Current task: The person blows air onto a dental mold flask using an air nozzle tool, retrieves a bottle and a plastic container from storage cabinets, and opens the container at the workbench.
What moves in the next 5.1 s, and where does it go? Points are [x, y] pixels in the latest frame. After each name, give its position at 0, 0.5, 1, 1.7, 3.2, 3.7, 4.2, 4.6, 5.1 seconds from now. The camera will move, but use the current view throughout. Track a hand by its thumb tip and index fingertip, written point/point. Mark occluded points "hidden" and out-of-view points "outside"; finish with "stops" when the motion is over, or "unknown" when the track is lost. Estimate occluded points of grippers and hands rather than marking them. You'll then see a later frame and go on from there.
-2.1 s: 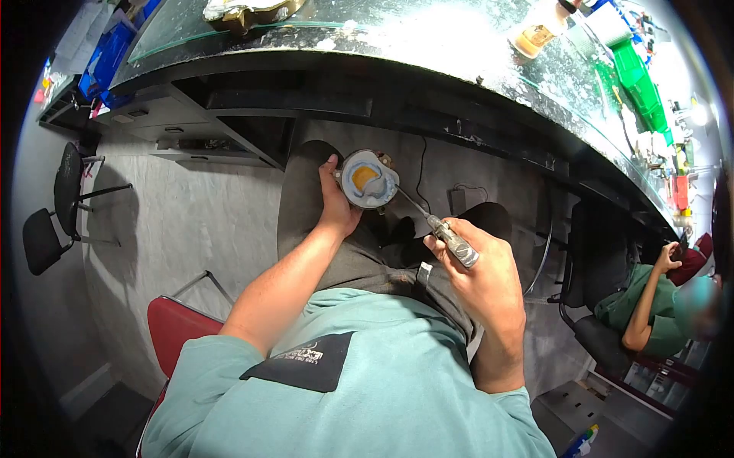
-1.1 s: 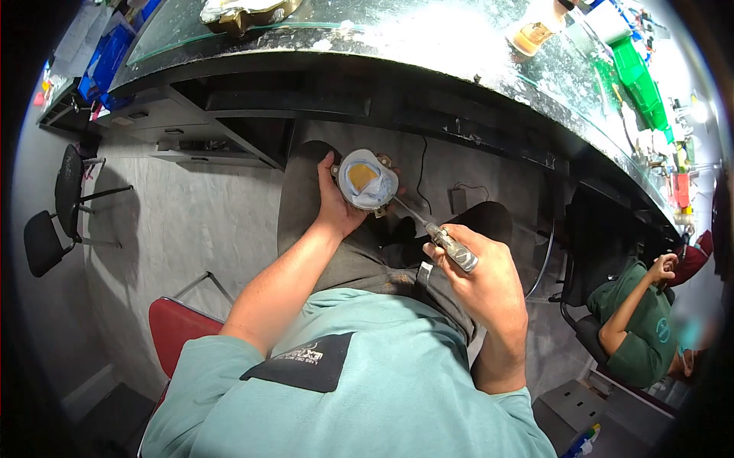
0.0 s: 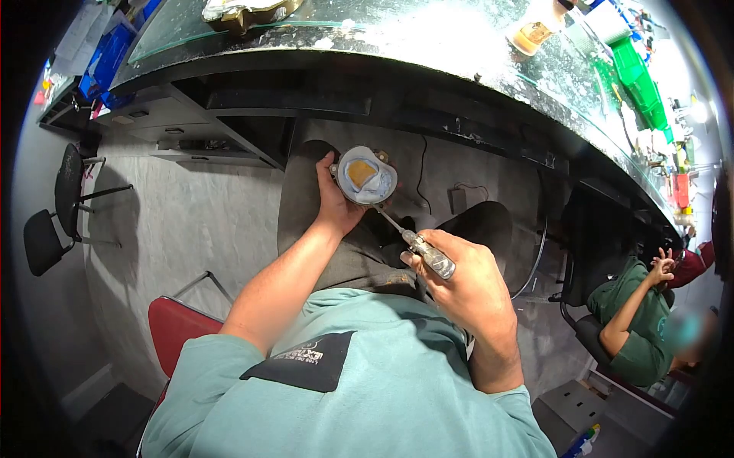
metal air nozzle tool: [419, 244] [404, 243] [410, 243] [422, 241] [438, 234] [439, 230] [441, 224] [428, 222] [416, 213]
left hand: [328, 151]/[378, 153] [337, 156]/[385, 159] [343, 158]/[388, 157] [342, 157]/[386, 155] [334, 156]/[378, 157] [336, 157]/[380, 159] [345, 157]/[389, 160] stops
right hand: [409, 261]/[419, 247] [397, 260]/[407, 243] [403, 258]/[414, 242] [415, 257]/[424, 243] [429, 248]/[436, 237] [428, 244]/[436, 233] [428, 236]/[439, 227] [420, 235]/[430, 226] [404, 224]/[416, 212]

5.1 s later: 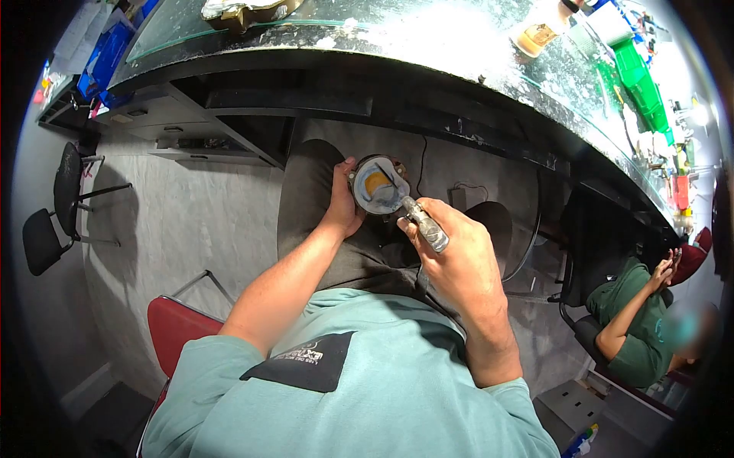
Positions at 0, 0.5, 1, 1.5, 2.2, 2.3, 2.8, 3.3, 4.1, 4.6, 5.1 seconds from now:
metal air nozzle tool: [419, 215] [404, 239] [406, 238] [416, 226] [412, 223] [408, 224] [411, 226] [428, 224] [439, 228] stops
left hand: [348, 158]/[391, 162] [345, 158]/[386, 163] [343, 156]/[391, 159] [340, 156]/[382, 158] [340, 155]/[385, 160] [339, 154]/[384, 160] [340, 154]/[388, 163] [338, 155]/[383, 160] [340, 156]/[383, 152] stops
right hand: [406, 226]/[419, 214] [400, 255]/[408, 239] [399, 252]/[411, 240] [410, 240]/[421, 228] [400, 239]/[413, 220] [398, 239]/[411, 220] [403, 241]/[415, 226] [416, 237]/[429, 225] [426, 242]/[437, 231] stops

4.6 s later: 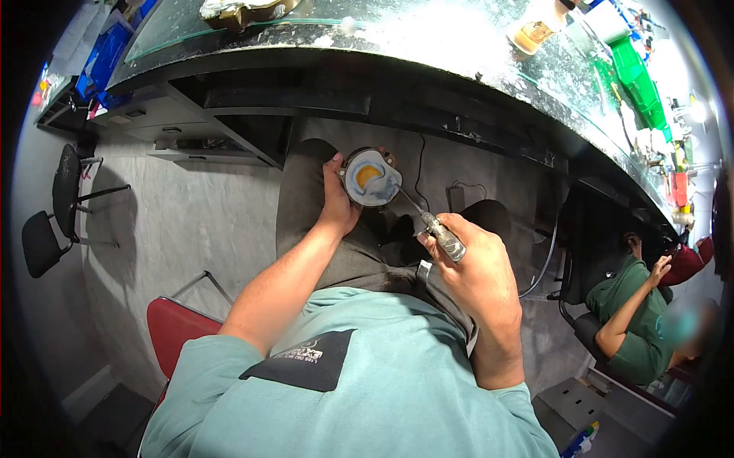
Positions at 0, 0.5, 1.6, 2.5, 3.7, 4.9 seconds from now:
brass dental flask with plaster mold: [370, 177] [370, 177] [374, 179] [374, 192] [368, 180] [372, 184]
metal air nozzle tool: [436, 228] [435, 228] [430, 227] [433, 247] [452, 229] [453, 232]
left hand: [334, 154]/[378, 151] [333, 154]/[378, 151] [343, 158]/[383, 155] [329, 157]/[379, 169] [330, 150]/[384, 158] [333, 153]/[380, 160]
right hand: [427, 241]/[437, 232] [425, 242]/[436, 232] [420, 241]/[431, 233] [427, 260]/[429, 249] [444, 244]/[447, 227] [445, 241]/[448, 232]

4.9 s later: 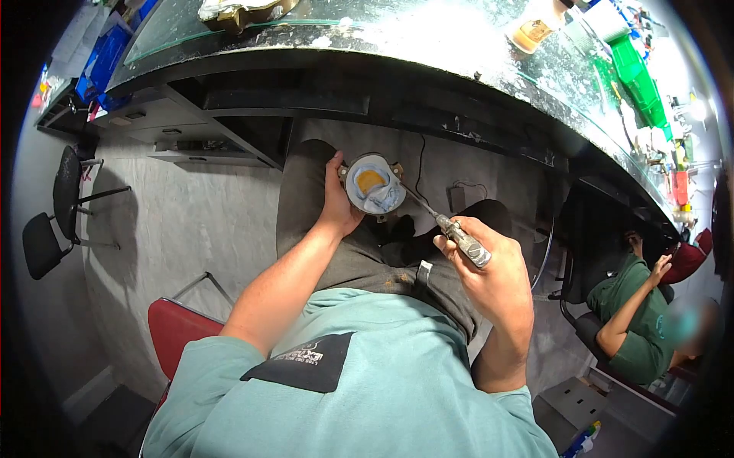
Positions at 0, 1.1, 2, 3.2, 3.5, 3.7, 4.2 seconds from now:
brass dental flask with plaster mold: [373, 184] [377, 180] [362, 172] [369, 177] [367, 176] [361, 191] [369, 233]
metal air nozzle tool: [454, 232] [433, 222] [449, 229] [412, 239] [434, 238] [530, 223] [531, 255]
left hand: [334, 153]/[380, 161] [347, 162]/[376, 160] [327, 151]/[376, 152] [332, 155]/[373, 154] [328, 155]/[371, 152] [316, 173]/[374, 157] [332, 200]/[407, 198]
right hand: [445, 242]/[449, 232] [422, 234]/[429, 224] [442, 242]/[446, 228] [402, 253]/[411, 241] [428, 255]/[427, 231] [516, 237]/[518, 210] [517, 268]/[522, 247]

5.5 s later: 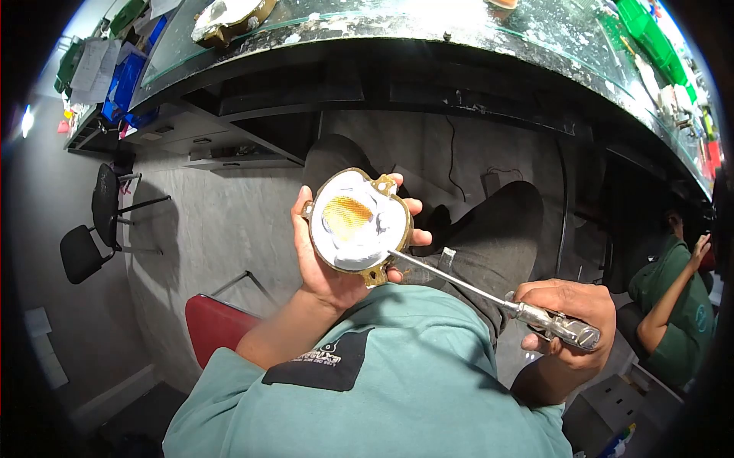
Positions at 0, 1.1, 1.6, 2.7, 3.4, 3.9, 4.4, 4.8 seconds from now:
brass dental flask with plaster mold: hidden [358, 222] [358, 222] [366, 233] [368, 240] [370, 241] [370, 243] [373, 254]
right hand: [512, 355]/[520, 308] [515, 354]/[522, 309] [516, 347]/[526, 304] [520, 335]/[524, 299] [518, 330]/[525, 298] [520, 335]/[520, 302] [518, 338]/[520, 304] [520, 346]/[520, 311]

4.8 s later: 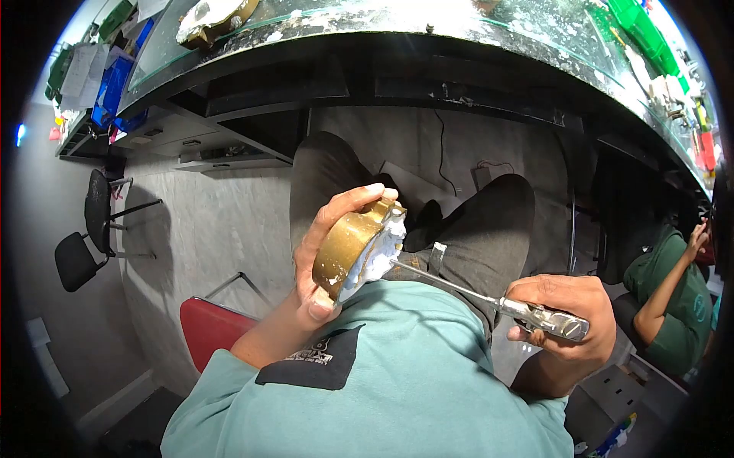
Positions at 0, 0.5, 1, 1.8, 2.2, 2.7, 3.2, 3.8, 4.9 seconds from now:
brass dental flask with plaster mold: [358, 250] [352, 250] [346, 248] [357, 225] [361, 224] stops
metal air nozzle tool: [518, 310] [527, 317] [506, 328] [512, 298] [517, 289] [517, 288] [516, 285] [513, 290] [520, 279]
left hand: [315, 312]/[372, 186] [281, 311]/[368, 192] [249, 241]/[375, 197] [303, 225]/[357, 168] [315, 225]/[363, 169] [311, 226]/[361, 170] [309, 224]/[361, 170] [300, 219]/[363, 171] [289, 206]/[380, 181]
right hand: [513, 341]/[512, 305] [521, 350]/[521, 312] [504, 360]/[497, 324] [507, 328]/[506, 292] [511, 316]/[509, 282] [509, 318]/[509, 283] [509, 317]/[508, 281] [505, 318]/[507, 284] [507, 312]/[515, 275]

